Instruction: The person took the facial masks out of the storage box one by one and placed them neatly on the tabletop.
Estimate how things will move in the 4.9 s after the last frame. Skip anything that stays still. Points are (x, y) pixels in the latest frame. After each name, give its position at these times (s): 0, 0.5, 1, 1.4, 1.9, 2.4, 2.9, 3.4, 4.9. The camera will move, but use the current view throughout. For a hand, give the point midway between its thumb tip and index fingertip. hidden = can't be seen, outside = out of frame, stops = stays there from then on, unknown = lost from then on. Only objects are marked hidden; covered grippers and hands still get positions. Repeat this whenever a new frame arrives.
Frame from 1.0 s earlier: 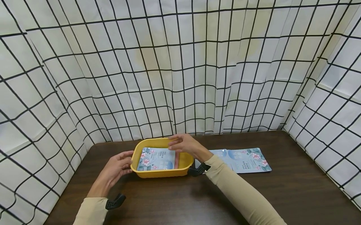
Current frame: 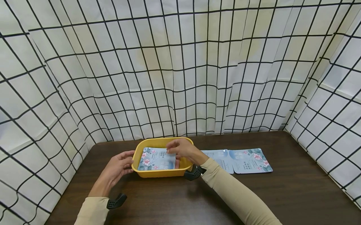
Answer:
blue floral facial mask packet: (158, 159) (158, 159) (158, 159) (158, 159) (156, 159) (156, 159) (157, 159) (156, 157) (174, 153)
right hand: (160, 149) (161, 150) (161, 149) (161, 150) (162, 149) (162, 151) (160, 152) (158, 155) (178, 148)

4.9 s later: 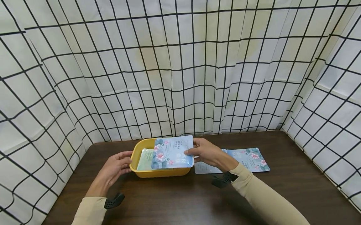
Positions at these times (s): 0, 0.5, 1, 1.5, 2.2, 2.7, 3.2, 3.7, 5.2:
blue floral facial mask packet: (173, 153) (184, 155) (196, 159) (208, 166) (216, 178) (217, 189) (218, 195) (217, 193) (211, 197)
right hand: (177, 148) (188, 151) (200, 154) (211, 160) (219, 173) (220, 183) (223, 187) (224, 186) (206, 150)

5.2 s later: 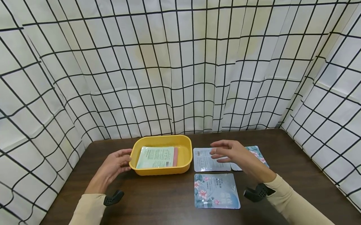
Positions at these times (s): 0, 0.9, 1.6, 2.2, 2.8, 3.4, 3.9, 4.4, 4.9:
right hand: (206, 148) (175, 137) (166, 134) (160, 142) (158, 147) (161, 146) (157, 149) (155, 154) (156, 147)

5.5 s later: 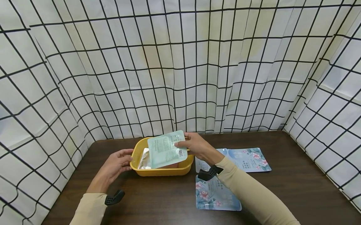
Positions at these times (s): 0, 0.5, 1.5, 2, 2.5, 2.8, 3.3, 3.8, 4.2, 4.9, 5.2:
pale green facial mask packet: (168, 149) (176, 147) (203, 150) (215, 155) (227, 163) (234, 170) (248, 181) (259, 189) (258, 193) (257, 193) (252, 195)
right hand: (168, 141) (177, 138) (204, 141) (217, 146) (229, 153) (237, 160) (252, 169) (260, 177) (266, 184) (265, 180) (267, 178)

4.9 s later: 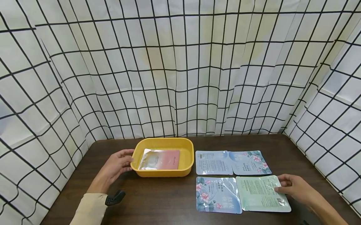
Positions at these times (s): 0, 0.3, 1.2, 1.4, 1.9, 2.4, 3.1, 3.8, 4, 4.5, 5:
pale green facial mask packet: (262, 194) (270, 190) stops
right hand: (266, 183) (267, 180) (241, 157) (233, 153) (214, 147) (198, 143) (182, 141) (171, 142) (169, 143) (162, 146) (161, 147)

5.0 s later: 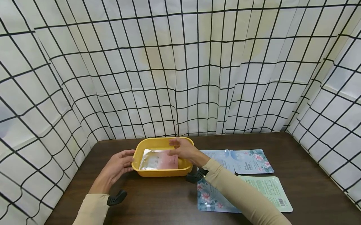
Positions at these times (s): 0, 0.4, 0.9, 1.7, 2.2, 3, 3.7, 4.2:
pink and silver facial mask packet: (159, 159) (158, 160) (159, 159) (161, 156) (163, 153) (183, 149) (200, 155) (212, 162)
right hand: (162, 147) (164, 147) (163, 154) (163, 151) (166, 146) (187, 142) (205, 148) (218, 154)

